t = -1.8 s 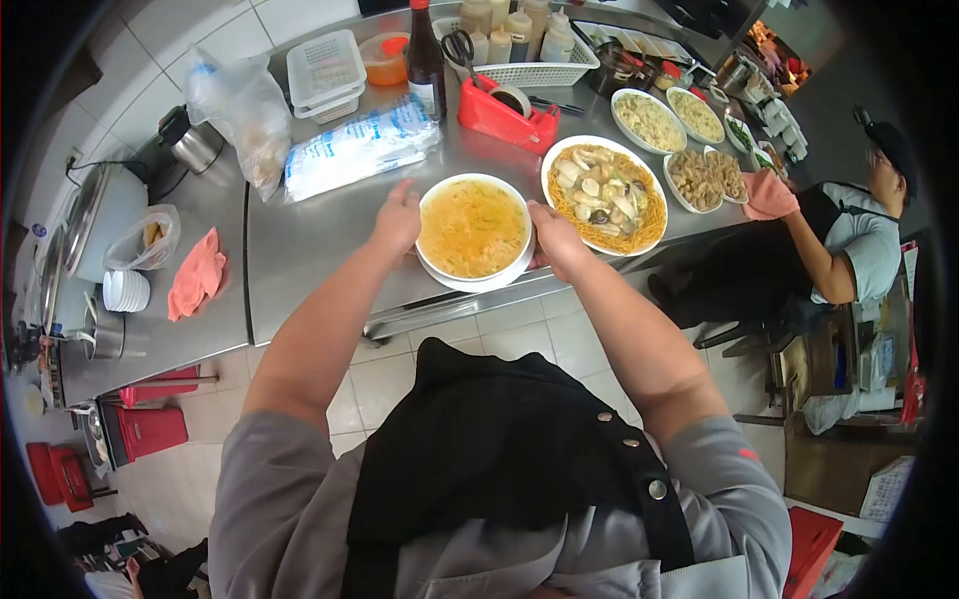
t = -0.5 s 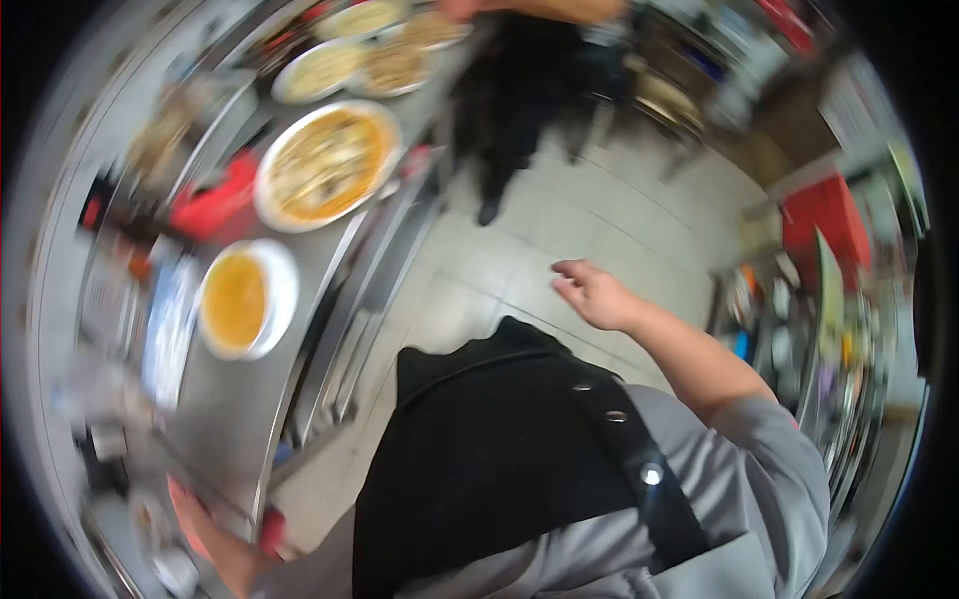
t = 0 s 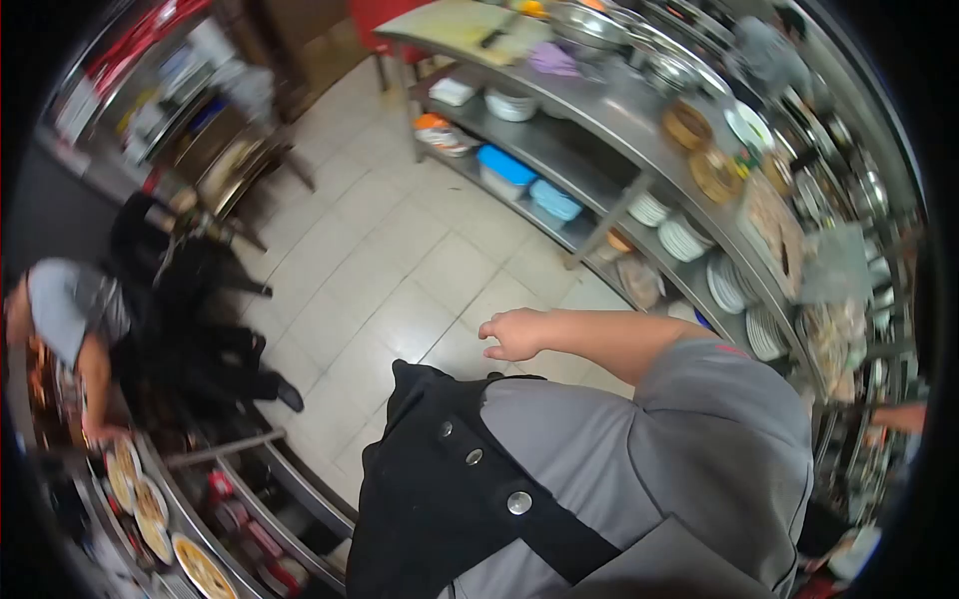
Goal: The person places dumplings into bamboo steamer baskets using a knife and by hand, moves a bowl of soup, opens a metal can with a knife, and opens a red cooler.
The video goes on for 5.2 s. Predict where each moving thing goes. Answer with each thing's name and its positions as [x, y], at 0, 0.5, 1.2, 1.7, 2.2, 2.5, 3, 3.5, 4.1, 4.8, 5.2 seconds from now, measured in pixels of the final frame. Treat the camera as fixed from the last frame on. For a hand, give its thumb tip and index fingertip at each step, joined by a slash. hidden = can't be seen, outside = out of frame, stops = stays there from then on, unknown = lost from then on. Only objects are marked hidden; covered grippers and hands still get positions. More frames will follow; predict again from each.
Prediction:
small black-handled knife: hidden [783, 253] [783, 253] [783, 253] [785, 250] [772, 238] [760, 218] [750, 219] stops
left hand: [265, 500]/[256, 496] [326, 370]/[320, 360] [581, 158]/[579, 157] [744, 193]/[746, 188] [755, 199]/[756, 191] [751, 197]/[750, 195] [753, 198]/[755, 200] [747, 197]/[750, 195] [748, 197]/[755, 198] [752, 200]/[760, 212] [751, 202]/[761, 214]
right hand: [488, 356]/[485, 338] [643, 315]/[642, 306] [754, 250]/[755, 250] [791, 265]/[800, 261] [788, 267]/[791, 269] [782, 256]/[781, 260] [765, 233]/[765, 234] [750, 228]/[752, 230] stops

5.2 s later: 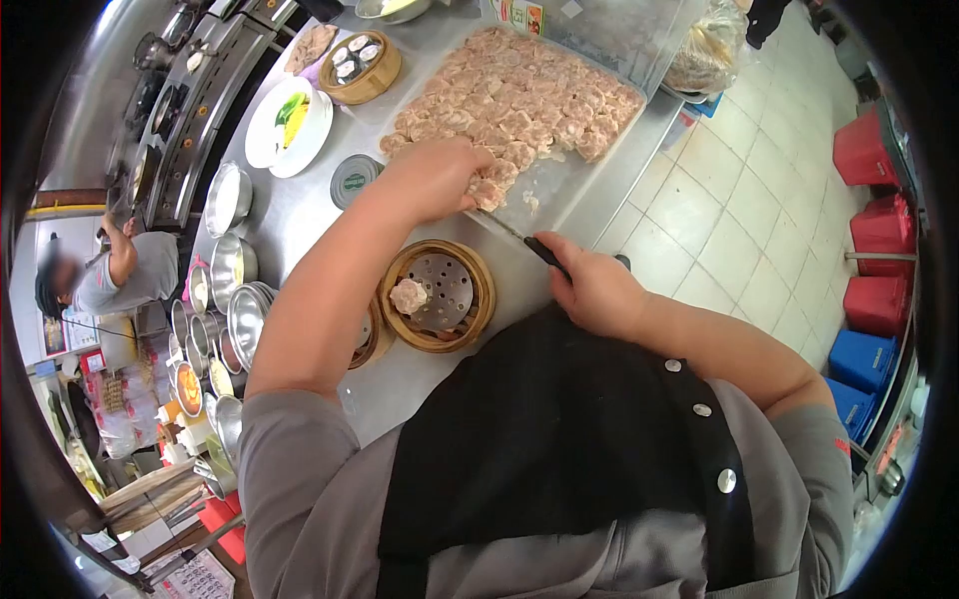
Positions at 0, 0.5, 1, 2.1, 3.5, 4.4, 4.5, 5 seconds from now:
small black-handled knife: [526, 240] [532, 246] [523, 227] [543, 101] hidden [543, 109] stops
pork dumpling: hidden [486, 192] [486, 192] [486, 173] [457, 160] [432, 282] [441, 312] [375, 361]
pork dumpling: hidden hidden hidden hidden [441, 131] [454, 261] [463, 288] [424, 280]
left hand: [466, 200]/[485, 168] [465, 204]/[479, 167] [470, 204]/[479, 164] [467, 193]/[468, 160] [448, 155]/[446, 174] [457, 298]/[436, 272] [463, 331]/[439, 298] [390, 367]/[362, 351]
right hand: [556, 277]/[545, 241] [566, 278]/[549, 240] [561, 266]/[545, 229] [549, 173]/[523, 125] [446, 126]/[452, 132] [477, 285]/[432, 262] [487, 307]/[440, 293] [444, 287]/[406, 271]

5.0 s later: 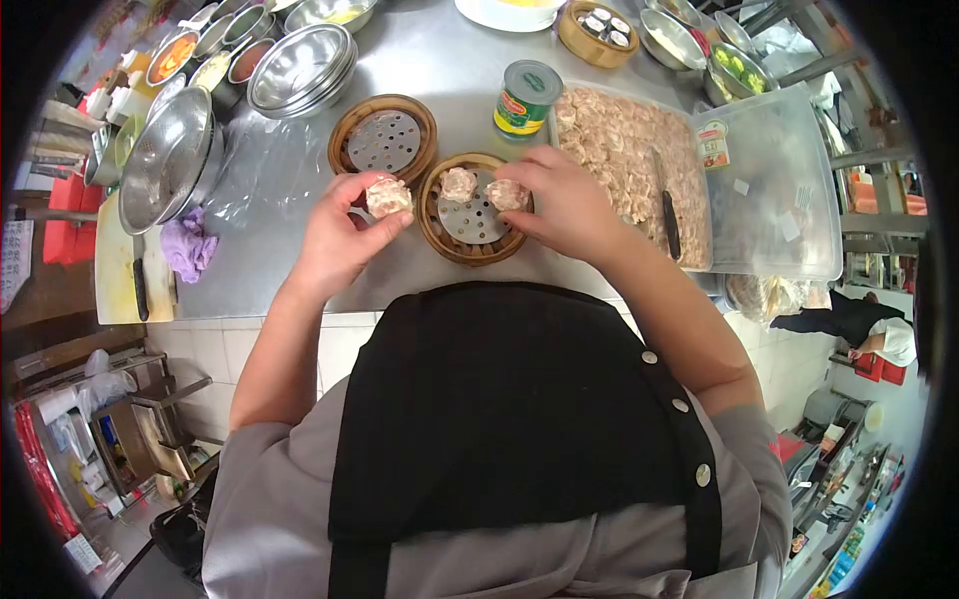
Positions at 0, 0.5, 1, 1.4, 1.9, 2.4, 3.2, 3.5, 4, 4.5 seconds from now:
small black-handled knife: [665, 205] [665, 205] [665, 205] [665, 205] [665, 205] [665, 205] [666, 196] [674, 194] [582, 196] [580, 199]
pork dumpling: [388, 199] [406, 205] [448, 218] [460, 220] [462, 214] [468, 223] stops
pork dumpling: [506, 195] [485, 217] [489, 219] [495, 214] [496, 210] [498, 218] stops
left hand: [404, 217]/[392, 181] [418, 229]/[405, 184] [452, 238]/[444, 194] [464, 237]/[458, 196] [453, 203]/[439, 165] [431, 178]/[441, 155] [533, 148]/[536, 126] [584, 136]/[587, 121] [597, 134]/[588, 130] [580, 134]/[582, 133]
right hand: [513, 215]/[506, 175] [498, 234]/[485, 205] [503, 233]/[491, 208] [510, 221]/[498, 204] [516, 204]/[502, 180] [510, 188]/[482, 170] [669, 227]/[683, 216] [685, 225]/[692, 222] [602, 253]/[599, 212] [593, 255]/[600, 213]

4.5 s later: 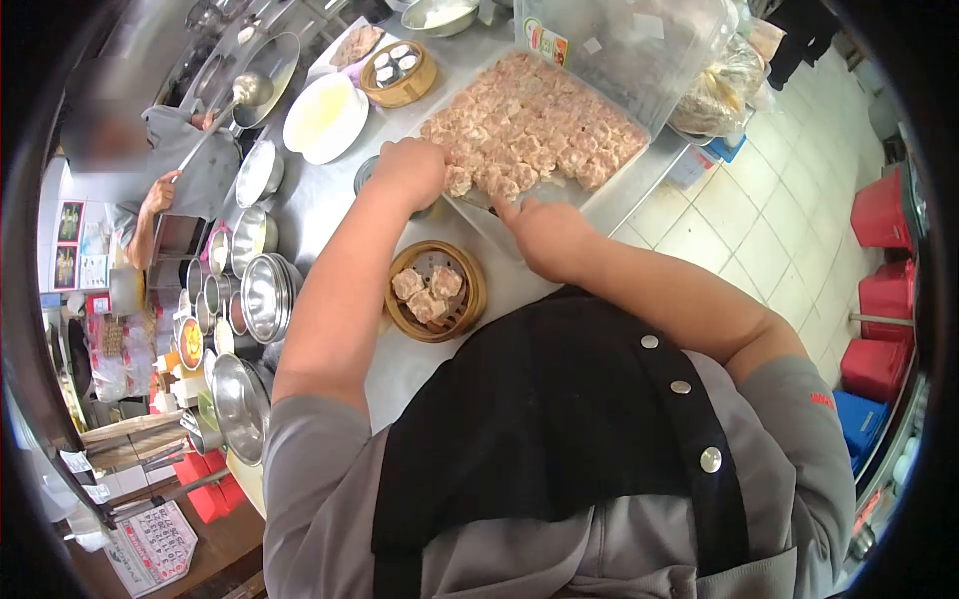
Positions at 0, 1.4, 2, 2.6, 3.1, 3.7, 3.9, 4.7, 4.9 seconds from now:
small black-handled knife: [489, 210] [497, 190] [544, 158] [536, 174] [531, 176] [529, 180] [520, 183] [538, 156] [531, 158]
pork dumpling: [457, 181] [459, 168] [421, 138] [405, 253] [419, 263] [427, 269] stops
left hand: [436, 172]/[443, 165] [446, 180]/[449, 162] [428, 153]/[425, 129] [408, 264]/[400, 235] [422, 275]/[417, 249] [423, 284]/[412, 276] [426, 293]/[417, 284] [399, 318]/[380, 315] [397, 318]/[380, 313]
right hand: [533, 239]/[509, 204] [540, 218]/[509, 185] [578, 183]/[553, 155] [580, 189]/[554, 160] [577, 193]/[553, 165] [575, 195]/[552, 168] [567, 194]/[545, 169] [575, 163]/[554, 132] [573, 164]/[551, 131]

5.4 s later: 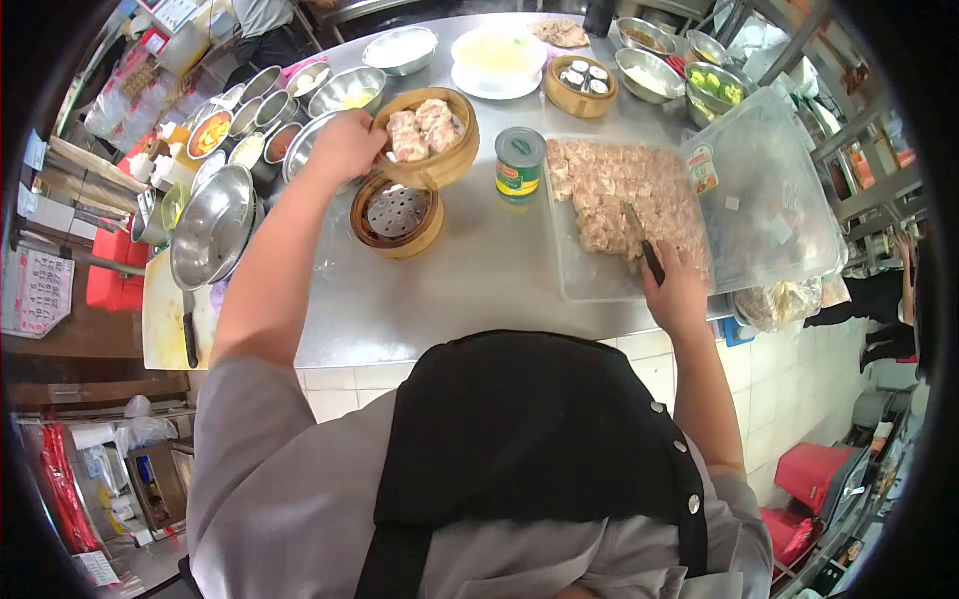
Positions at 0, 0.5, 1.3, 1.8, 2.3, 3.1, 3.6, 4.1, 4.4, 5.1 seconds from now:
white bowl of wonton soup with greens and underplate: [499, 58] [499, 58] [500, 63] [499, 59] [492, 33] [412, 386] outside outside outside outside
pork dumpling: [409, 147] [430, 132] hidden hidden hidden hidden hidden hidden hidden hidden
pork dumpling: [441, 138] [456, 125] hidden hidden hidden hidden hidden hidden hidden hidden
left hand: [381, 133]/[373, 141] [406, 102]/[392, 111] [457, 35]/[466, 50] [457, 31]/[463, 50] [427, 7]/[438, 28] [318, 428]/[356, 415] outside outside outside outside
right hand: [649, 271]/[663, 242] [645, 201]/[652, 179] [542, 63]/[543, 68] [541, 58]/[539, 58] [557, 30]/[552, 31] [485, 330]/[454, 303] [414, 588]/[388, 570] outside outside outside

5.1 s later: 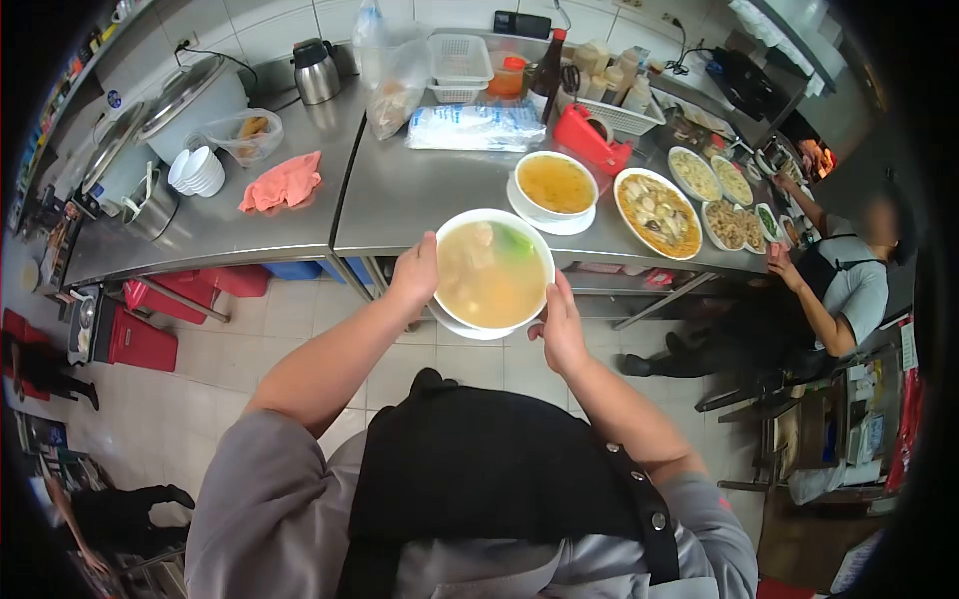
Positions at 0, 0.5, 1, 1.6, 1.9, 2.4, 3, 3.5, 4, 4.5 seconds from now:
white bowl of wonton soup with greens and underplate: [490, 271] [450, 205] [447, 190] [432, 174] hidden hidden hidden hidden hidden hidden
left hand: [426, 233]/[438, 247] [393, 165]/[406, 183] [347, 142]/[340, 141] [377, 181]/[373, 173] [550, 455]/[548, 447] [593, 544]/[590, 535] outside unknown
right hand: [551, 284]/[548, 269] [493, 200]/[497, 195] [495, 186]/[500, 189] [617, 433]/[609, 429] [596, 574]/[595, 565] outside outside outside outside outside

